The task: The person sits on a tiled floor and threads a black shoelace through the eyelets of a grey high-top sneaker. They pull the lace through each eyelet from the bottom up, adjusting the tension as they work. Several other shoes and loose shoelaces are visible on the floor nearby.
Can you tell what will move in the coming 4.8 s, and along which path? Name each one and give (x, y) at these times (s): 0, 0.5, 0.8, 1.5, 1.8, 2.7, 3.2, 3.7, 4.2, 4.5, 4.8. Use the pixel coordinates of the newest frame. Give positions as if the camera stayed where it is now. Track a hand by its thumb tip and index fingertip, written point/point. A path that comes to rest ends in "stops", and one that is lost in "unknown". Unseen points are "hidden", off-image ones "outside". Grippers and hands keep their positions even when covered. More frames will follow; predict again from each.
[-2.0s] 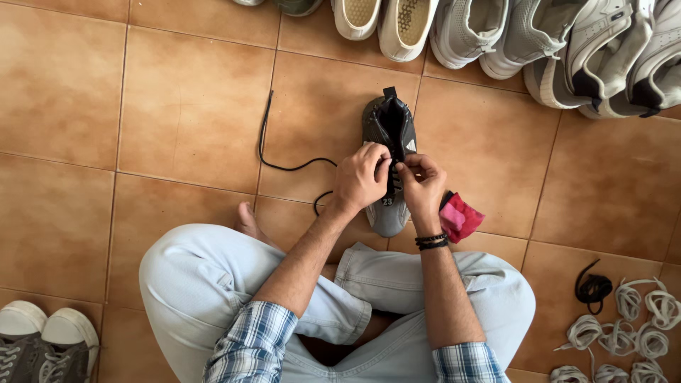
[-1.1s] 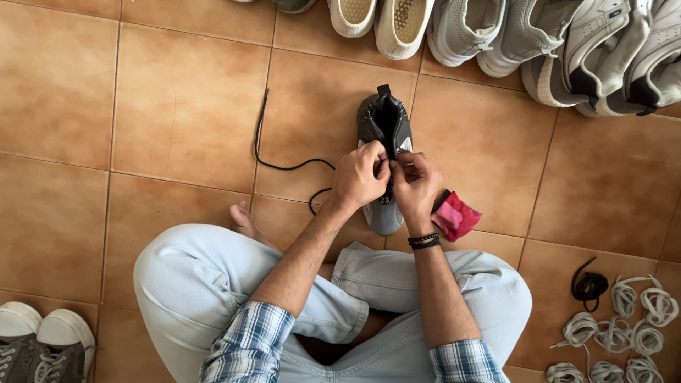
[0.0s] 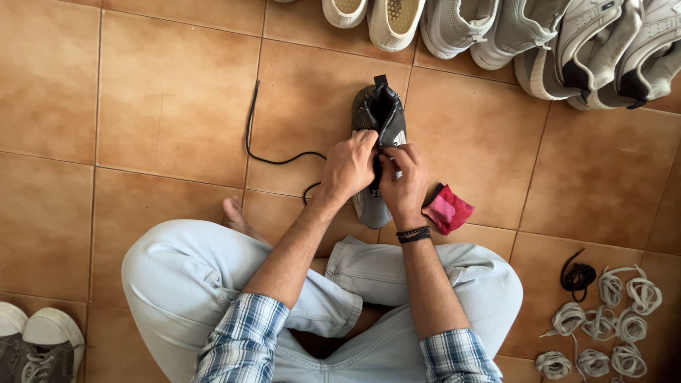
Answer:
grey and black high-top sneaker: (378, 152) (381, 150) (383, 149) (385, 145) (384, 147) (390, 152) (388, 150) (387, 151) (389, 155) (387, 163) (387, 163)
black shoelace: (377, 170) (380, 165) (381, 164) (384, 162) (387, 156) (390, 164) (396, 160) (400, 158) (402, 160) (395, 170) (395, 170)
left hand: (370, 151)/(373, 141) (380, 148)/(378, 142) (380, 145)/(380, 138) (393, 140)/(381, 137) (387, 134)/(378, 137) (399, 142)/(399, 136) (401, 145)/(401, 142) (397, 145)/(395, 144) (401, 155)/(397, 151) (396, 164)/(394, 165) (397, 165)/(395, 166)
right hand: (386, 158)/(386, 150) (394, 150)/(396, 147) (395, 147)/(398, 148) (399, 143)/(401, 141) (429, 143)/(428, 141) (403, 153)/(409, 139) (413, 141)/(411, 139) (412, 142)/(410, 139) (410, 150)/(410, 149) (404, 155)/(405, 153) (407, 153)/(404, 153)

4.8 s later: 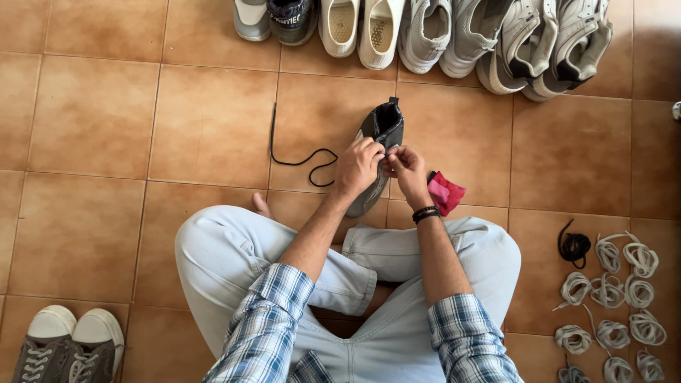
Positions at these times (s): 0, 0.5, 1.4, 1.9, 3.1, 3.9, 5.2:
grey and black high-top sneaker: (376, 160) (369, 159) (361, 171) (358, 170) (346, 181) (344, 178) (344, 175)
black shoelace: (383, 165) (377, 165) (376, 171) (376, 163) (349, 180) (353, 171) (344, 176)
left hand: (382, 153)/(380, 154) (375, 154)/(372, 154) (380, 169)/(366, 168) (373, 156)/(362, 160) (358, 158)/(347, 139) (352, 165)/(358, 159) (340, 142)/(340, 135)
right hand: (392, 156)/(390, 155) (383, 155)/(383, 153) (387, 162)/(385, 160) (400, 163)/(399, 160) (368, 167)/(367, 157) (371, 155)/(369, 156) (379, 165)/(376, 153)

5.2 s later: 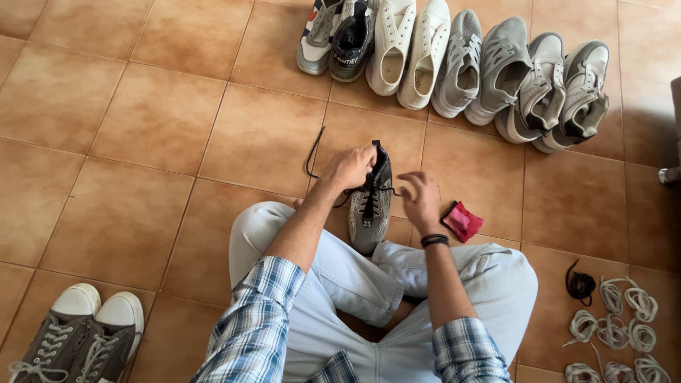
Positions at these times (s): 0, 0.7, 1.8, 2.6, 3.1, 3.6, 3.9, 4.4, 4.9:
left hand: (369, 169)/(371, 164) (382, 182)/(369, 182) (370, 184)/(368, 184) (374, 189)/(369, 185) (373, 183)/(365, 183) (361, 189)/(368, 176) (360, 188)/(372, 179) (378, 192)/(369, 182) (371, 187)/(368, 184)
right hand: (402, 189)/(401, 178) (383, 189)/(384, 187) (487, 180)/(480, 173) (384, 188)/(387, 187) (415, 183)/(418, 178) (375, 194)/(378, 188) (379, 191)/(380, 189) (378, 191)/(382, 187) (385, 186)/(389, 186)

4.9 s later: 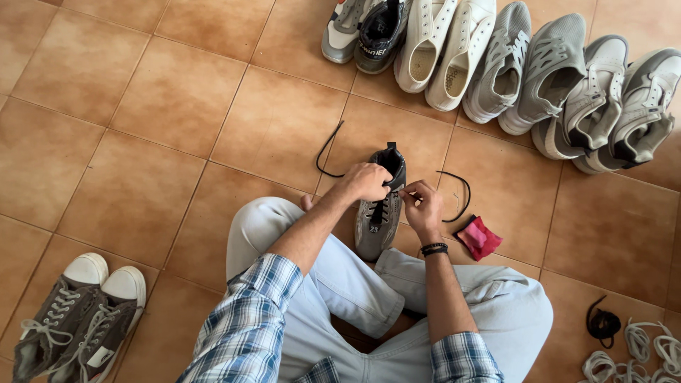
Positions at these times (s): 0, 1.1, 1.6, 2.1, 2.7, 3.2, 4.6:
black shoelace: (381, 205) (374, 207) (374, 205) (375, 201) (385, 199) (387, 208) (389, 218)
left hand: (387, 190)/(383, 186) (379, 188)/(377, 186) (384, 187)/(381, 189) (365, 175)/(366, 179) (372, 192)/(371, 192) (286, 145)/(299, 155) (385, 189)/(392, 186)
right hand: (401, 191)/(405, 192) (386, 195)/(388, 195) (384, 195)/(387, 195) (417, 198)/(416, 209) (608, 241)/(587, 242) (647, 253)/(614, 256) (405, 189)/(402, 186)

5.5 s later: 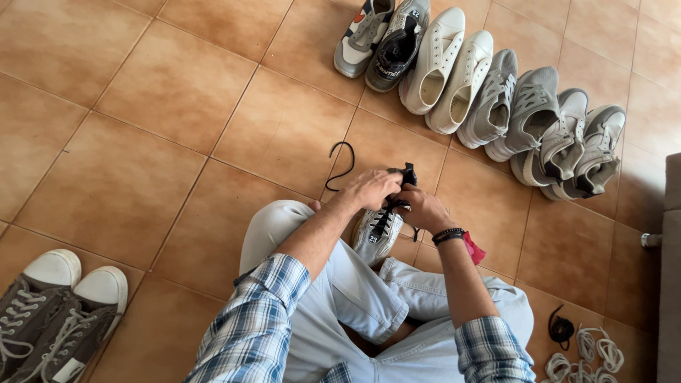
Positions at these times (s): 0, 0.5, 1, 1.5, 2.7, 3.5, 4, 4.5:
left hand: (383, 200)/(390, 195) (381, 197)/(391, 195) (380, 195)/(390, 194) (381, 190)/(386, 192) (379, 199)/(379, 194) (383, 198)/(377, 198) stops

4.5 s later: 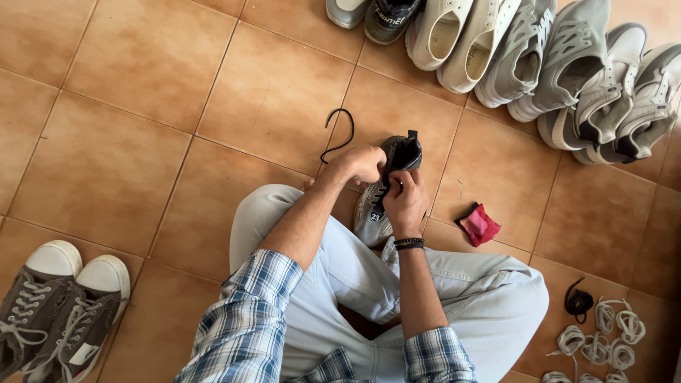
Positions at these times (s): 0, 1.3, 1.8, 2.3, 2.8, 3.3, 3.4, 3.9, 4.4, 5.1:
left hand: (370, 176)/(378, 177) (375, 173)/(377, 176) (374, 171)/(377, 169) (377, 171)/(386, 172) (378, 172)/(387, 173) (376, 171)/(384, 172) (375, 173)/(382, 174) (381, 170)/(385, 165) (380, 165)/(388, 162) (396, 172)/(400, 156)
right hand: (395, 181)/(392, 175) (396, 181)/(395, 174) (397, 177)/(397, 172) (399, 179)/(397, 172) (401, 177)/(397, 170) (398, 175)/(395, 171) (399, 174)/(397, 168) (390, 181)/(393, 158) (392, 181)/(398, 168) (398, 182)/(401, 168)

